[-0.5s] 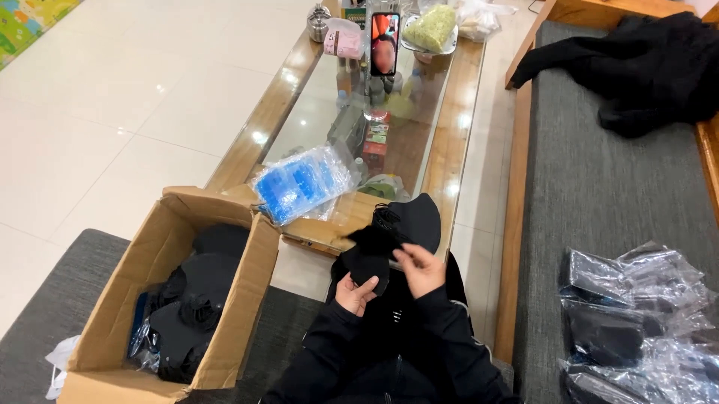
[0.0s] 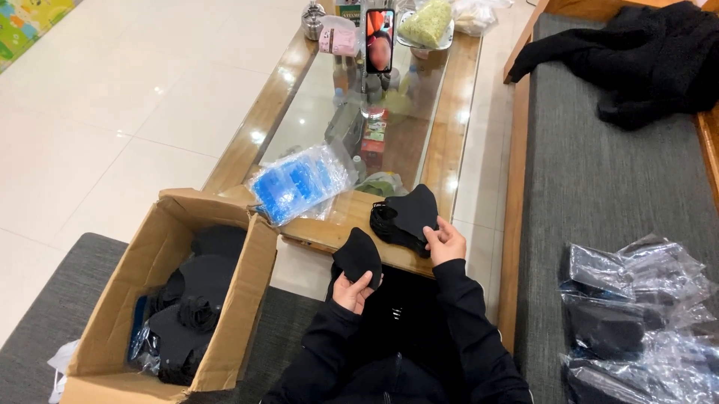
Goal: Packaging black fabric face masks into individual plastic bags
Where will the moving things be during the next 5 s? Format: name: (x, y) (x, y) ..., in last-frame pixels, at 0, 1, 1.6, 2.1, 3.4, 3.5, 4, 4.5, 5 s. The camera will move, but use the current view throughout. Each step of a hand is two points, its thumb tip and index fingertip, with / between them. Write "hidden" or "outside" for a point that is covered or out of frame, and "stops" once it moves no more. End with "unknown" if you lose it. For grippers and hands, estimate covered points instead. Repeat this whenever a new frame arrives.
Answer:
black fabric face mask: (358, 257) (363, 260) (369, 260) (361, 258) (422, 221) hidden hidden hidden hidden
stack of black face masks: (399, 223) (399, 223) (399, 223) (399, 223) (399, 223) (405, 228) (394, 235) (398, 241) (403, 247)
left hand: (373, 270)/(364, 260) (374, 271)/(365, 264) (378, 277)/(376, 269) (373, 275)/(372, 270) (374, 278)/(370, 263) (375, 278)/(371, 264) (390, 238)/(380, 205) (398, 248)/(397, 211) (398, 252)/(409, 222)
right hand: (426, 229)/(437, 219) (396, 243)/(397, 219) (399, 243)/(402, 217) (379, 275)/(377, 270) (418, 234)/(450, 217) (415, 235)/(444, 220) (407, 243)/(419, 231) (404, 253)/(418, 230) (411, 254)/(421, 234)

